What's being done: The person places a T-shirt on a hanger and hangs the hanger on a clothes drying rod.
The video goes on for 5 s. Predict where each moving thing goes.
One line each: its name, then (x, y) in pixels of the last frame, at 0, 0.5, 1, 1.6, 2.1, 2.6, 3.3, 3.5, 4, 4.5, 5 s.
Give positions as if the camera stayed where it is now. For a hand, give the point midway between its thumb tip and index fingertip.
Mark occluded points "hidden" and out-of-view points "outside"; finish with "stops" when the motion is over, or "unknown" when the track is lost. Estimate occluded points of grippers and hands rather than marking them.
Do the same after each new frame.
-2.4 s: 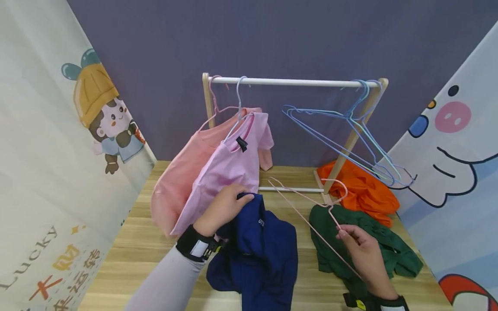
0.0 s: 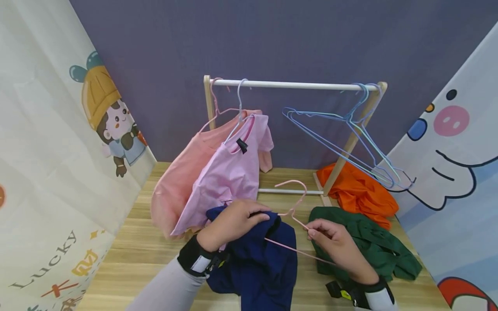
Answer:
navy blue T-shirt: (257, 259) (259, 262) (258, 257) (257, 247) (257, 247) (262, 245) (267, 235) (270, 236) (273, 235) (273, 234) (281, 238)
pink wire hanger: (293, 225) (279, 223) (276, 206) (281, 182) (276, 182) (264, 183) (253, 185) (251, 187) (250, 190) (246, 183) (257, 193)
left hand: (273, 217) (279, 220) (276, 204) (282, 180) (277, 181) (263, 181) (249, 185) (247, 187) (243, 189) (241, 187) (259, 195)
right hand: (311, 233) (297, 232) (308, 219) (275, 242) (277, 233) (300, 223) (341, 204) (348, 201) (356, 198) (355, 200) (350, 202)

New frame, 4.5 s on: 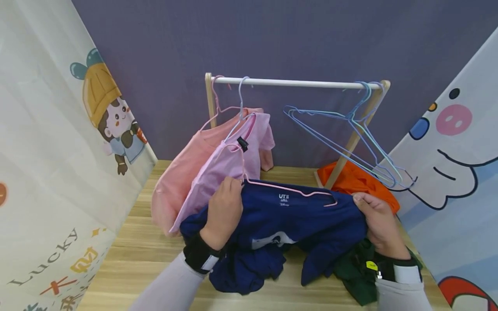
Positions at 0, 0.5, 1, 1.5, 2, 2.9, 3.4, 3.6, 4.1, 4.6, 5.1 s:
navy blue T-shirt: (274, 233) (282, 237) (282, 239) (283, 236) (274, 241) (273, 244) (273, 240) (273, 240) (274, 240) (272, 240) (276, 242)
pink wire hanger: (247, 181) (259, 192) (260, 196) (263, 199) (274, 203) (278, 207) (290, 195) (293, 195) (288, 192) (290, 194) (303, 196)
left hand: (242, 186) (260, 194) (262, 199) (264, 204) (276, 207) (278, 212) (265, 203) (259, 205) (247, 204) stops
right hand: (356, 199) (351, 201) (342, 201) (354, 195) (317, 204) (296, 216) (313, 206) (319, 205) (331, 208) (333, 223) (346, 228)

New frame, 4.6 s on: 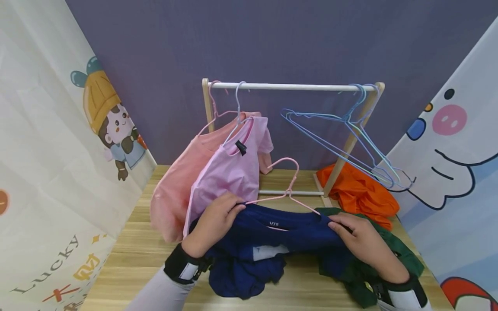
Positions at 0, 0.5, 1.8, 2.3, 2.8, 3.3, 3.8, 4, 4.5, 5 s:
navy blue T-shirt: (271, 242) (274, 246) (294, 240) (285, 240) (286, 214) (274, 220) (264, 217) (265, 217) (246, 204) (246, 204)
pink wire hanger: (288, 196) (301, 198) (318, 174) (304, 164) (294, 110) (270, 111) (255, 120) (254, 121) (249, 121) (249, 121)
dark green T-shirt: (362, 266) (362, 266) (362, 266) (362, 266) (362, 266) (362, 266) (362, 266) (362, 266) (362, 266) (350, 250)
lilac-pink T-shirt: (226, 173) (226, 173) (234, 181) (234, 182) (232, 182) (231, 183) (227, 182) (226, 183) (222, 180) (221, 179)
left hand: (246, 208) (249, 208) (212, 164) stops
right hand: (331, 225) (345, 229) (339, 229) (313, 219) (297, 164) (269, 158) (249, 170) (249, 171) (282, 182) (345, 221)

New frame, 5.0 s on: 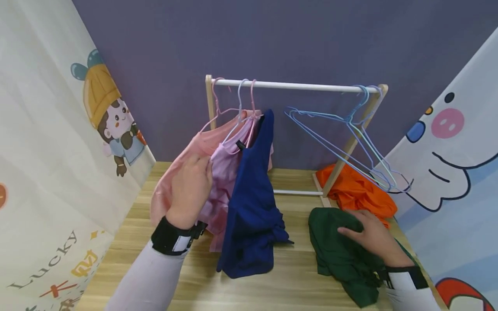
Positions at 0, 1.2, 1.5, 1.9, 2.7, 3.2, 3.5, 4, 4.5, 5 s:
dark green T-shirt: (350, 251) (327, 254) (313, 252) (296, 245) (285, 242) (285, 243) stops
lilac-pink T-shirt: (223, 177) (223, 176) (220, 176) (219, 158) stops
right hand: (345, 222) (321, 259) (305, 255) (288, 247) (275, 246) (275, 244) (292, 216) (341, 148) (358, 139) (362, 142)

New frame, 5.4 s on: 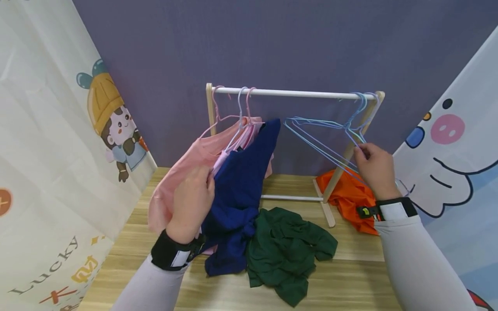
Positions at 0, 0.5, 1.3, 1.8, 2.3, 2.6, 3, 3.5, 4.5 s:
periwinkle blue wire hanger: (345, 143) (346, 138) (335, 168) (325, 206) (322, 220) stops
lilac-pink T-shirt: (219, 162) (219, 162) (221, 161) (220, 161) (220, 160) (195, 193) stops
left hand: (212, 173) (213, 173) (213, 173) (213, 173) (213, 169) (235, 180) (272, 225) (276, 256) (273, 239)
right hand: (360, 147) (363, 141) (358, 178) (347, 217) (342, 234) (342, 235) (341, 236) stops

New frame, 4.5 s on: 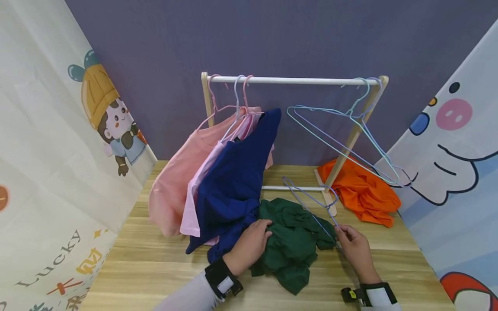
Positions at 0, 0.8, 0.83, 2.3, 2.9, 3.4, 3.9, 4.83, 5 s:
dark green T-shirt: (291, 238) (284, 234) (284, 234) (280, 236) (281, 238) (282, 238) (284, 235) (280, 226) (278, 223)
periwinkle blue wire hanger: (322, 213) (321, 214) (321, 214) (349, 228) (331, 230) (319, 226) (327, 214) (352, 193) (359, 190)
left hand: (273, 230) (253, 197) (251, 196) (243, 197) (255, 200) (259, 203) (267, 208) (255, 158) (255, 141)
right hand: (340, 229) (339, 229) (339, 230) (377, 239) (357, 238) (340, 233) (351, 226) (376, 209) (383, 205)

